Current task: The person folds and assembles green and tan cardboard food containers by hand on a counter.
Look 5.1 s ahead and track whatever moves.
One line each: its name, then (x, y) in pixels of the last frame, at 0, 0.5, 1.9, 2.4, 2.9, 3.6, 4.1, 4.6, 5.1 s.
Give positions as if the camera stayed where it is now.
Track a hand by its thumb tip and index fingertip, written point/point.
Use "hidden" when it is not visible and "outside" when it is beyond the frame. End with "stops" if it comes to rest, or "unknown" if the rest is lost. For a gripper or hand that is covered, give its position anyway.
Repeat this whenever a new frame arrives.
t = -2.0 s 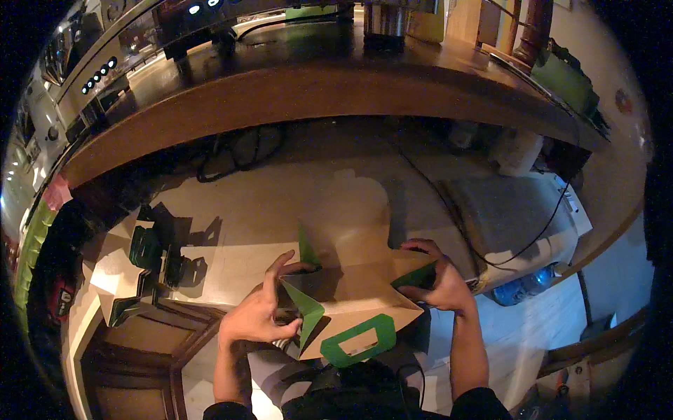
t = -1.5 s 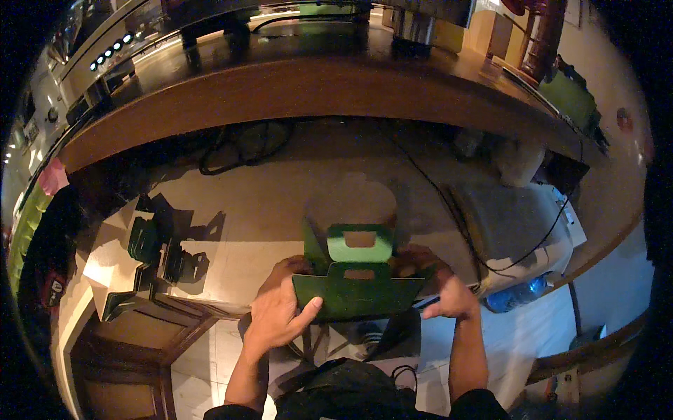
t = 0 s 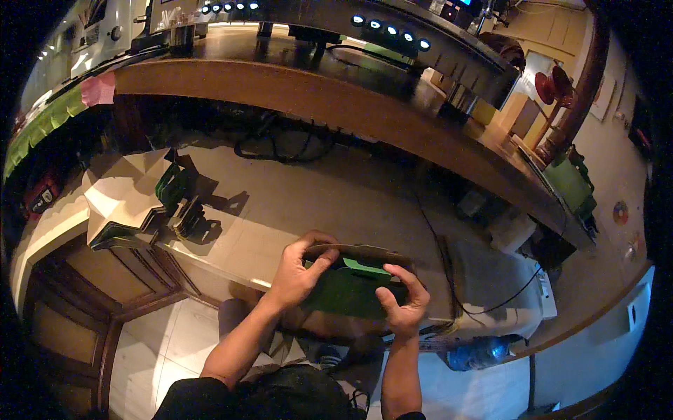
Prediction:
left hand: (334, 252)/(334, 246) (333, 251)/(335, 250) (342, 258)/(340, 252) (343, 259)/(339, 247) (339, 257)/(336, 247) (327, 277)/(334, 267) (323, 274)/(321, 264) (330, 284)/(320, 255) (338, 297)/(327, 243)
right hand: (374, 290)/(387, 265) (381, 279)/(385, 263) (384, 273)/(389, 262) (377, 280)/(382, 267) (370, 287)/(378, 269) (375, 288)/(381, 277) (368, 291)/(384, 274) (370, 289)/(389, 264) (355, 307)/(403, 257)

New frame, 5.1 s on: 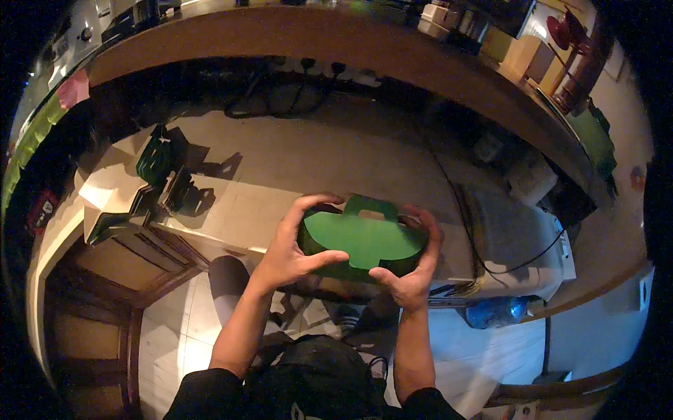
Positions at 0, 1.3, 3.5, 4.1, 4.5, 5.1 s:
left hand: (347, 259)/(330, 197) (338, 236)/(322, 206) (344, 237)/(326, 198) (349, 242)/(324, 192) (346, 247)/(323, 191) (345, 248)/(324, 201)
right hand: (366, 269)/(419, 209) (366, 255)/(405, 221) (374, 251)/(412, 231) (366, 250)/(413, 228) (366, 253)/(409, 230) (375, 251)/(408, 232)

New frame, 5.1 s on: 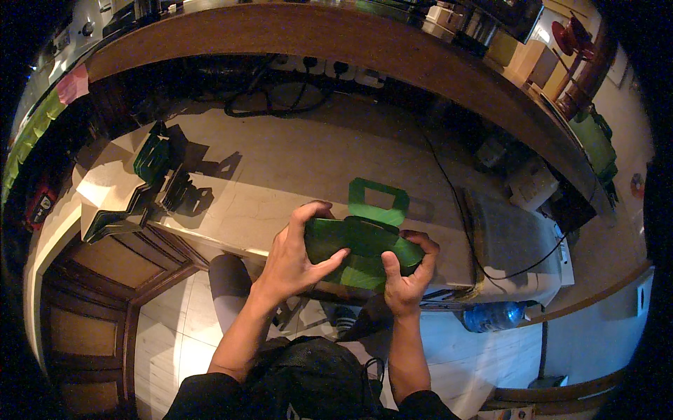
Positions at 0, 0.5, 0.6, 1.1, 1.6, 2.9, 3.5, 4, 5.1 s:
green and tan cardboard food box with handle: (361, 248) (360, 250) (360, 250) (360, 252) (360, 255) (360, 253) (359, 259) stops
left hand: (343, 252)/(324, 204) (341, 251)/(329, 212) (341, 250)/(328, 212) (343, 258)/(331, 209) (339, 255)/(304, 190) (342, 252)/(320, 215) (339, 258)/(321, 219) (337, 262)/(313, 199) (326, 248)/(319, 232)
right hand: (374, 255)/(408, 237) (369, 259)/(407, 237) (368, 259)/(407, 237) (371, 263)/(409, 239) (369, 274)/(414, 233) (372, 260)/(405, 240) (372, 266)/(407, 245) (371, 277)/(407, 239) (399, 265)/(406, 253)

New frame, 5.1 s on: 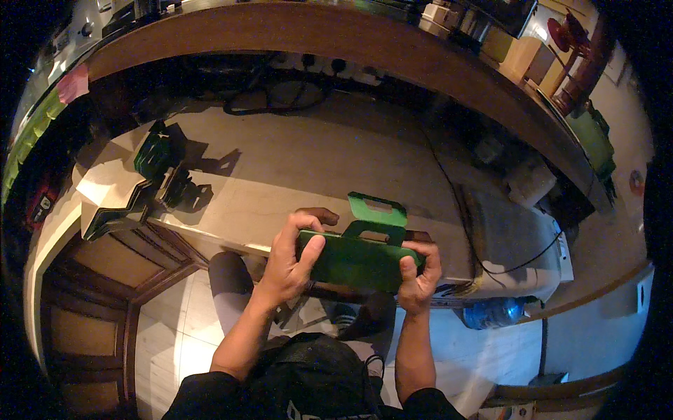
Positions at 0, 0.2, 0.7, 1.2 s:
green and tan cardboard food box with handle: (357, 258) (354, 261) (353, 243) (352, 237)
left hand: (322, 243)/(315, 227) (317, 241)/(318, 233) (321, 209)/(321, 215) (317, 210)/(314, 200)
right hand: (395, 260)/(403, 248) (417, 254)/(402, 247) (400, 232)/(393, 224) (393, 228)/(408, 203)

